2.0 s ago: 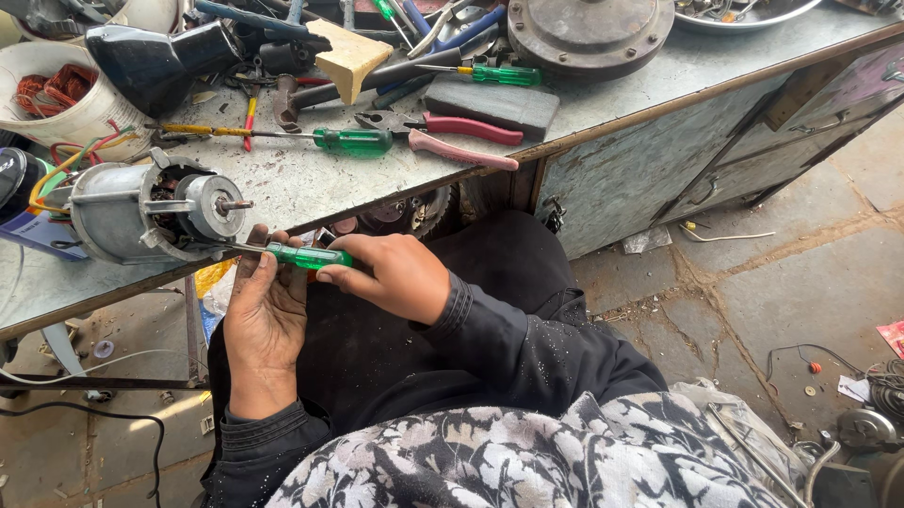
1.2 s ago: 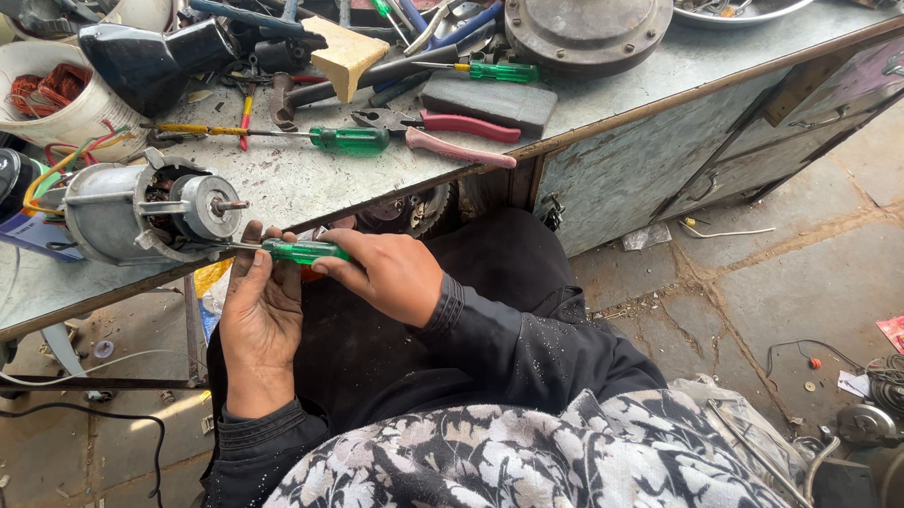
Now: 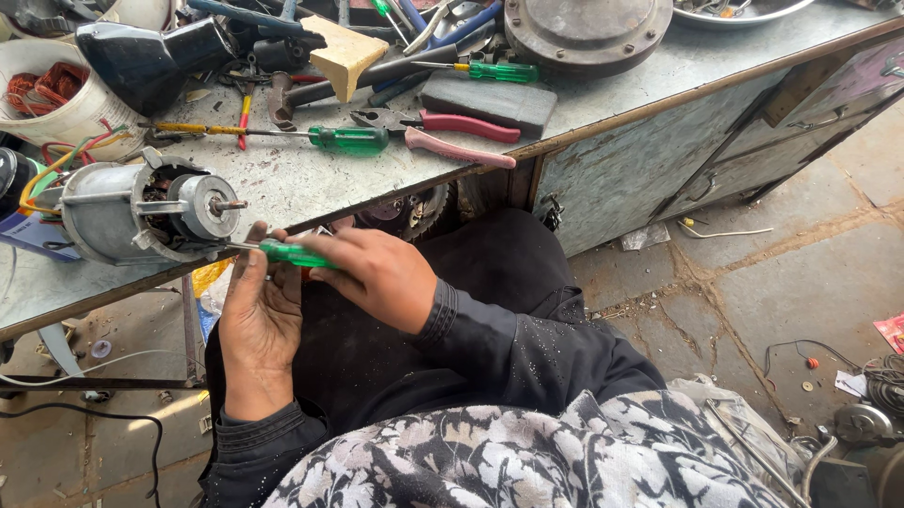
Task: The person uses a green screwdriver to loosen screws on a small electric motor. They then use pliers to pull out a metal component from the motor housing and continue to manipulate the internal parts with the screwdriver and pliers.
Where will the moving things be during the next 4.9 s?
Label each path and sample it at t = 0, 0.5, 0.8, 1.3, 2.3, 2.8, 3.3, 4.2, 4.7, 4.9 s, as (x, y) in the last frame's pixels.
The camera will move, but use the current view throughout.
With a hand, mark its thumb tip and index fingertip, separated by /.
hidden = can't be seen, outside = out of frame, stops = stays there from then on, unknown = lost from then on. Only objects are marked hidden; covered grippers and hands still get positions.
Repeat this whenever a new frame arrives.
right hand: (316, 279)/(300, 234) (317, 279)/(301, 234) (321, 274)/(297, 236) (322, 276)/(302, 235) (333, 269)/(292, 244) (325, 277)/(298, 235) (326, 279)/(296, 236) (321, 278)/(299, 236) (321, 281)/(297, 235) (311, 279)/(308, 228)

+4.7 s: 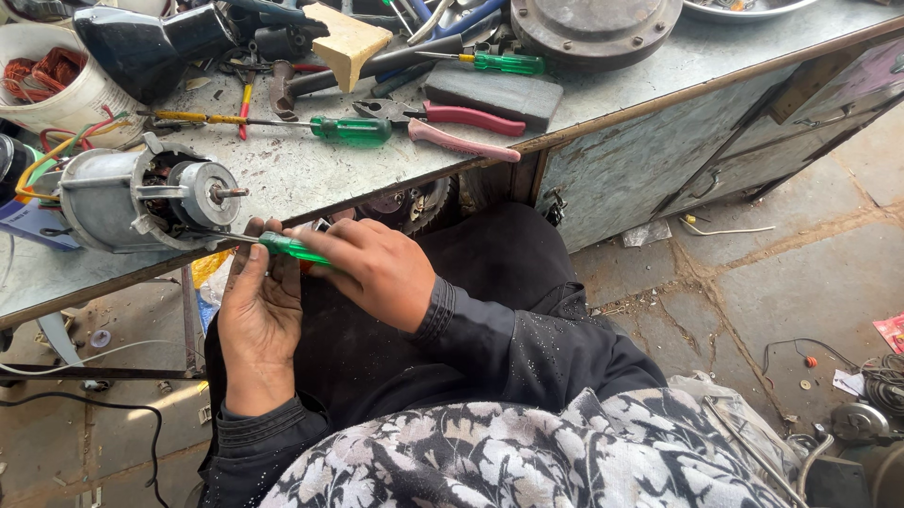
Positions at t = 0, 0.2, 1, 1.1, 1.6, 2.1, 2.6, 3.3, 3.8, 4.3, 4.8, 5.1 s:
right hand: (321, 275)/(298, 228) (311, 274)/(309, 222) (313, 279)/(315, 226) (312, 274)/(308, 227) (320, 276)/(294, 234) (312, 277)/(312, 228) (315, 276)/(302, 226) (318, 279)/(322, 232) (312, 278)/(310, 228) (327, 268)/(278, 253) (321, 276)/(292, 239) (318, 276)/(298, 226)

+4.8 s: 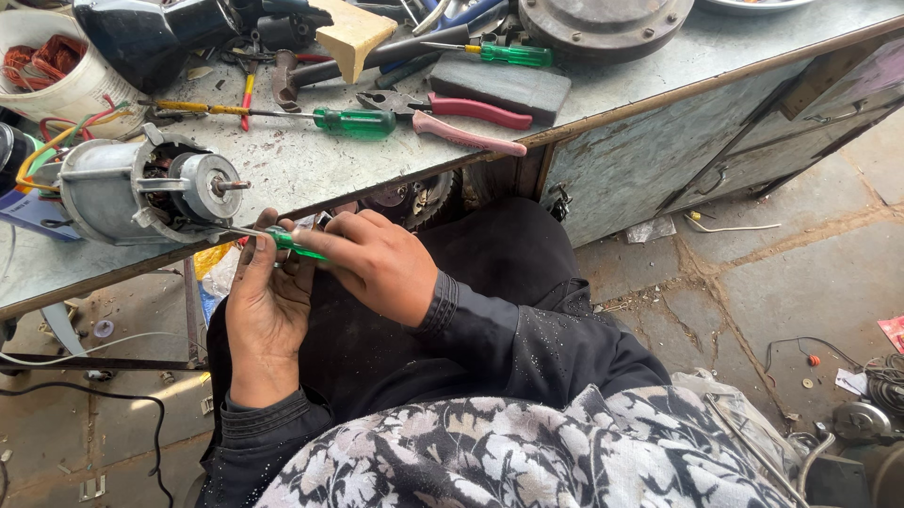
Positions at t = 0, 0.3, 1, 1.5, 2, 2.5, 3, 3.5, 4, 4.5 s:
green-handled screwdriver with bare steel shaft: (278, 237) (278, 238) (279, 237) (279, 238) (279, 236) (297, 227) (298, 226) (326, 216) (337, 181) (360, 169)
small gray electric motor with colored wires: (141, 190) (141, 190) (141, 190) (141, 190) (141, 190) (141, 190) (141, 190) (141, 190) (146, 192) (169, 178)
left hand: (259, 237)/(270, 215) (258, 239)/(270, 214) (267, 242)/(269, 213) (264, 245)/(271, 213) (259, 240)/(270, 213) (270, 232)/(274, 203) (272, 232)/(279, 200) (153, 245)/(72, 240) (72, 203)/(17, 212) (100, 144)/(54, 141)
right hand: (325, 270)/(295, 232) (321, 270)/(301, 219) (316, 271)/(311, 217) (318, 274)/(314, 228) (325, 271)/(298, 229) (319, 264)/(307, 215) (318, 261)/(296, 220) (367, 232)/(347, 197) (382, 202)/(374, 163) (400, 194)/(392, 158)

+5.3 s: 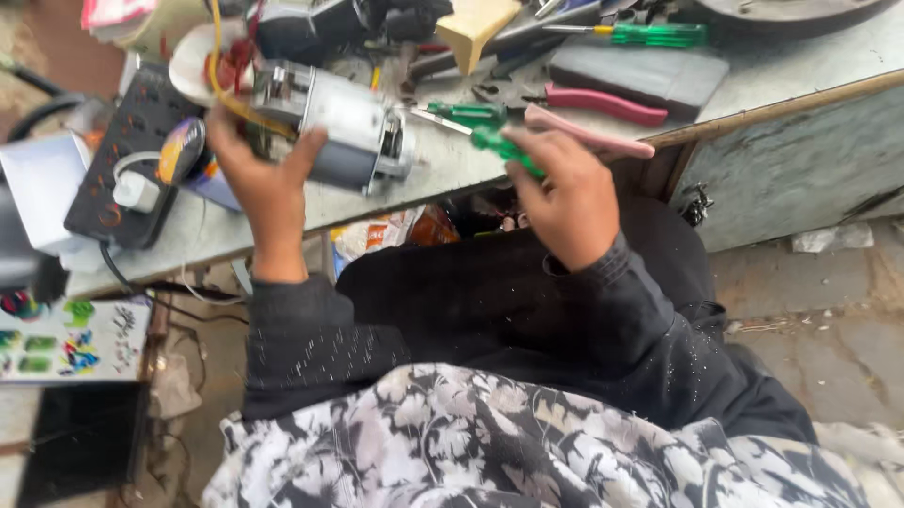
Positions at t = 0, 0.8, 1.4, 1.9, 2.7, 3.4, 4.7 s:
green-handled screwdriver with bare steel shaft: (483, 138) (452, 129) (480, 109) stops
small gray electric motor with colored wires: (339, 130) (272, 131) (258, 125) (273, 132) (289, 132) stops
left hand: (323, 122)/(223, 80) (236, 159)/(217, 136) (254, 133)/(237, 119) (270, 145)/(251, 133) (280, 135)/(262, 124) (285, 135)/(267, 124) (285, 142)/(261, 132)
right hand: (511, 160)/(508, 124) (454, 190)/(439, 167) (408, 202)/(381, 178) (389, 193)/(363, 153) (419, 195)/(392, 139) (429, 188)/(384, 138) (390, 150)/(402, 30)

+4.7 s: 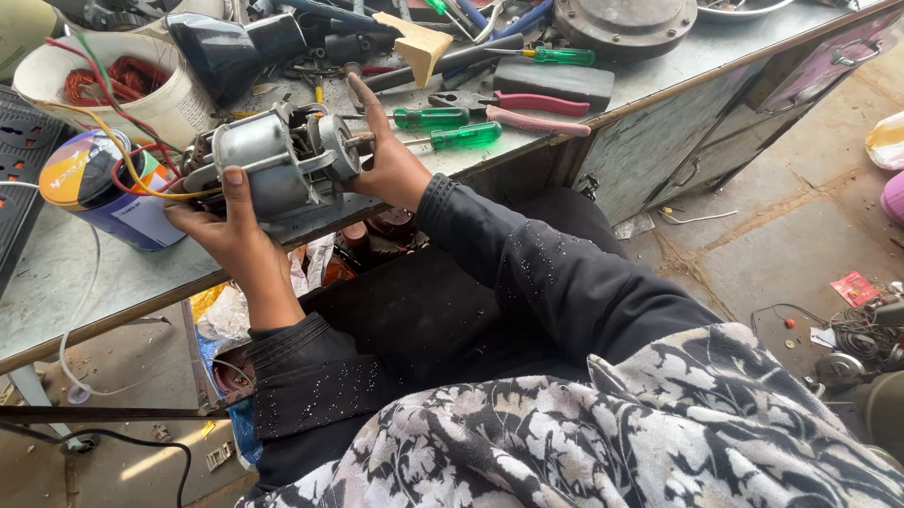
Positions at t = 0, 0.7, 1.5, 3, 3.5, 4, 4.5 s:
small gray electric motor with colored wires: (270, 161) (274, 162) (273, 165) (279, 182) (288, 190) stops
left hand: (233, 178)/(175, 176) (237, 178)/(190, 178) (238, 182)/(190, 177) (215, 198)/(166, 193) (215, 199)/(166, 186) (215, 200)/(176, 181) (220, 196)/(171, 180)
right hand: (340, 187)/(354, 73) (336, 184)/(353, 92) (342, 186)/(353, 92) (373, 185)/(349, 140) (388, 195)/(371, 163) (332, 202)/(333, 182) (334, 207)/(326, 173)

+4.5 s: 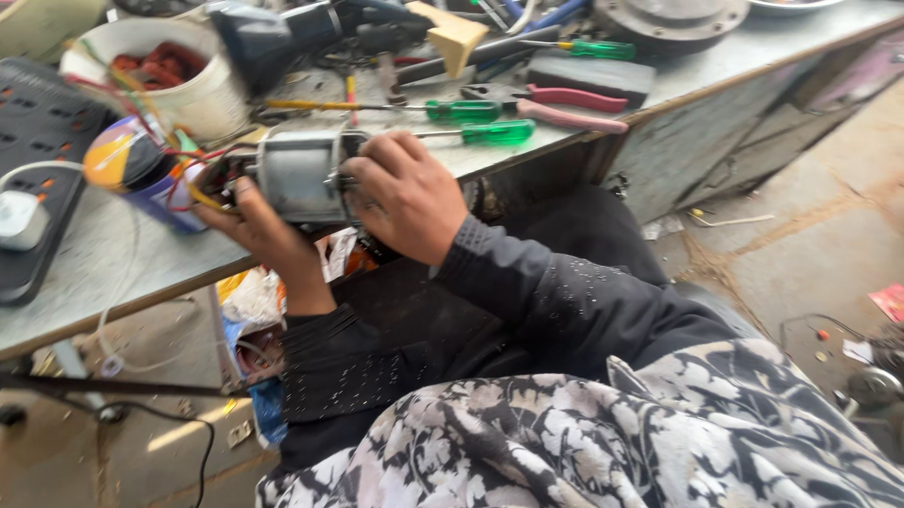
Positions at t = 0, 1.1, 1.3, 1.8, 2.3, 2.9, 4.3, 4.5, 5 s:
green-handled screwdriver with bare steel shaft: (470, 134) (470, 134) (470, 134) (470, 134) (470, 134) (470, 134) (498, 143) (498, 180) (483, 209)
left hand: (242, 185)/(194, 167) (244, 184)/(207, 164) (247, 185)/(212, 163) (247, 186)/(212, 165) (247, 180)/(213, 159) (251, 181)/(216, 160) (246, 162)/(231, 149) (236, 166)/(234, 152) (236, 167)/(233, 151)
right hand: (356, 199)/(349, 165) (369, 184)/(363, 163) (367, 192)/(359, 157) (369, 179)/(370, 165) (371, 175)/(366, 157) (372, 179)/(363, 144) (511, 156)/(513, 130) (515, 199)/(499, 175) (494, 224)/(473, 201)

